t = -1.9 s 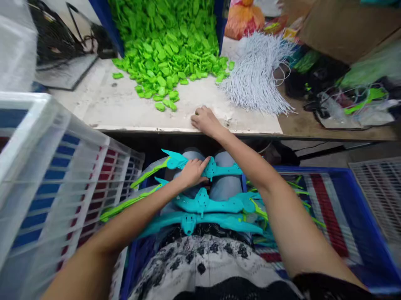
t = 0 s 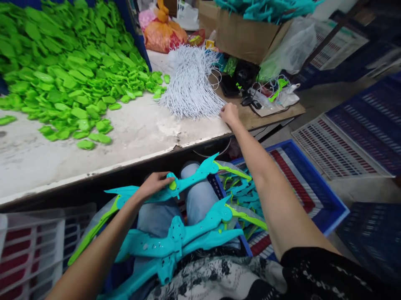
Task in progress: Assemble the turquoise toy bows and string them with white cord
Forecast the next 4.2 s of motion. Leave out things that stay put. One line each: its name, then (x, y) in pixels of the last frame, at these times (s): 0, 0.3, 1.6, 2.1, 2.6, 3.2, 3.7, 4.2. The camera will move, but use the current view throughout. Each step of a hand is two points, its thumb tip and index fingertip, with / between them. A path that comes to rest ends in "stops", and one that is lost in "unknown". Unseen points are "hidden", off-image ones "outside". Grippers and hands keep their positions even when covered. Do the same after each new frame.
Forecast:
turquoise toy bow: (170, 187) (170, 186) (171, 188) (170, 184) (180, 186) (176, 182) (169, 197) (167, 201)
white cord: (219, 109) (231, 128) (237, 149) (222, 183) (196, 199) (191, 213) (176, 205) (170, 207)
left hand: (176, 178)/(175, 178) (173, 173)/(169, 164) (249, 185)/(249, 187) (197, 187)/(194, 192) (114, 209)/(106, 222) (136, 228)/(141, 227) (63, 197)/(65, 201) (62, 195)/(59, 200)
right hand: (220, 111)/(222, 111) (239, 143)/(239, 142) (249, 184)/(248, 182) (249, 184)/(252, 172) (249, 179)/(249, 168) (160, 189)/(148, 180) (164, 196)/(157, 190) (164, 198)/(155, 192)

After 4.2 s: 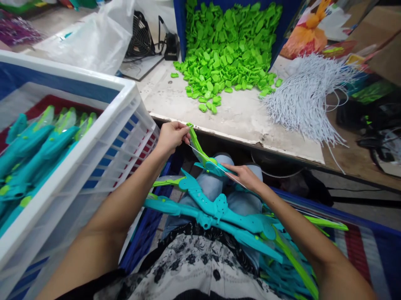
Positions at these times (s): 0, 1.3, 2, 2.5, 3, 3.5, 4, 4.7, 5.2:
turquoise toy bow: (233, 176) (219, 195) (216, 194) (216, 195) (222, 191) (222, 191) (227, 193) (240, 181) (242, 174)
white cord: (238, 182) (197, 196) (190, 193) (194, 178) (234, 211) (245, 210) (248, 206) (262, 171) (252, 147)
left hand: (191, 128)/(189, 130) (177, 144)/(177, 144) (176, 149)/(176, 148) (178, 137)/(186, 143) (169, 130)/(169, 132) (172, 133)/(171, 136) (178, 140)/(178, 138) (186, 128)/(187, 129) (219, 149)/(219, 149)
right hand: (226, 173)/(220, 165) (178, 145)/(179, 143) (172, 147)/(176, 148) (189, 113)/(189, 113) (175, 133)/(173, 134) (173, 137)/(166, 127) (176, 135)/(175, 138) (225, 120)/(222, 122) (220, 113)/(215, 111)

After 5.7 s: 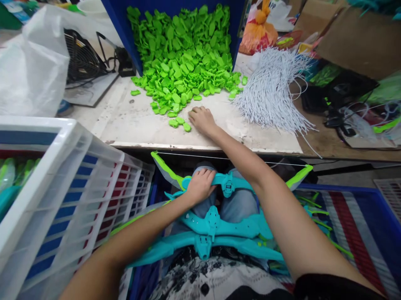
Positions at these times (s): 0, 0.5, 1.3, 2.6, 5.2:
turquoise toy bow: (228, 183) (228, 184) (229, 185) (231, 187) outside
turquoise toy bow: (212, 223) (212, 223) (212, 223) (212, 223) (224, 194)
white cord: (229, 158) (229, 158) (229, 158) (229, 158) outside
small green plastic cap: hidden hidden (223, 137) (229, 187) outside
left hand: (215, 185)/(217, 173) (214, 185)/(216, 172) (222, 187)/(221, 174) (232, 191)/(227, 179) outside
right hand: (190, 118)/(189, 117) (213, 124)/(212, 119) (224, 141)/(223, 137) (228, 194)/(232, 177) (232, 200)/(223, 187)

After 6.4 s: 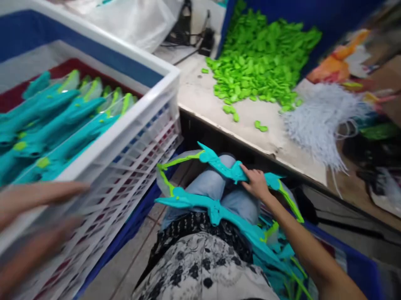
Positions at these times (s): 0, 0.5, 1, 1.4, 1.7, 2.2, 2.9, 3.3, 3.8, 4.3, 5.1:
turquoise toy bow: (236, 172) (235, 171) (235, 171) (236, 172) (240, 174) (245, 176) (245, 175) (242, 173) (241, 173) (244, 177) (240, 182)
turquoise toy bow: (215, 212) (218, 208) (224, 205) stops
small green plastic cap: (264, 128) (263, 128) (270, 138) (272, 139) (274, 143) (246, 180) (244, 178) hidden hidden hidden hidden
small green plastic cap: (236, 118) (236, 118) (236, 118) (236, 118) (236, 118) (236, 118) (236, 118) (236, 118) (236, 118) (236, 118) (248, 131)
right hand: (242, 180)/(241, 164) (262, 131)/(262, 127) (277, 133)/(271, 134) (273, 141)/(270, 137) (276, 145)/(273, 141) (247, 186)/(246, 178) (242, 181)/(252, 168) (238, 180)/(247, 168) (239, 181)/(247, 168) (257, 171)/(254, 165) (246, 132)/(246, 129)

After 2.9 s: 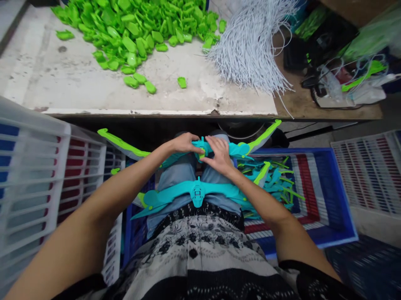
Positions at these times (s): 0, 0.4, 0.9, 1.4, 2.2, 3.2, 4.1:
turquoise toy bow: (202, 149) (200, 148) (200, 148) (201, 152) (202, 159) (198, 155) (200, 152)
small green plastic cap: (150, 87) (150, 87) (150, 87) (150, 87) (175, 101) (200, 153) (201, 149)
left hand: (205, 153)/(197, 149) (204, 154)/(197, 149) (204, 154)/(198, 148) (204, 161)/(200, 150) (199, 166)/(202, 145) (205, 148)/(203, 146) (201, 156)/(200, 148)
right hand: (200, 158)/(204, 139) (197, 158)/(201, 141) (200, 158)/(202, 141) (205, 142)/(201, 136) (173, 103)/(174, 99) (201, 156)/(199, 153) (176, 87)/(177, 87)

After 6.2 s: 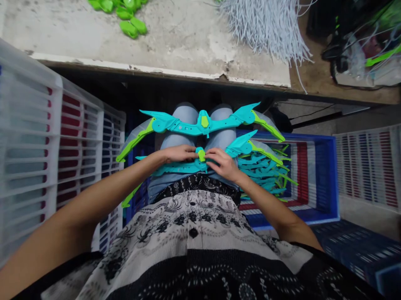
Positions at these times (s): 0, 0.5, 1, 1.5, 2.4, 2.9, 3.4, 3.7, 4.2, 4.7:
turquoise toy bow: (200, 163) (200, 162) (198, 159) (199, 157) (201, 157) (200, 158) (200, 159) (203, 163) (203, 172) (226, 142)
small green plastic cap: (201, 155) (205, 153) (214, 150) (220, 148) (203, 159) (200, 160) (201, 162) (203, 165) (204, 172) hidden
left hand: (202, 158)/(199, 160) (203, 160)/(200, 160) (204, 158)/(201, 158) (206, 151)/(199, 157) (200, 148)/(198, 145) (204, 155)/(202, 153) (205, 159)/(201, 155) (208, 163)/(201, 162) (190, 184)/(196, 164) (199, 171)/(197, 154)
right hand: (208, 161)/(203, 157) (208, 160)/(205, 154) (215, 157)/(213, 149) (220, 154)/(219, 144) (206, 164)/(201, 158) (201, 164)/(200, 156) (200, 165)/(203, 148) (202, 171)/(204, 151) (220, 182)/(213, 168) (243, 176)/(237, 174)

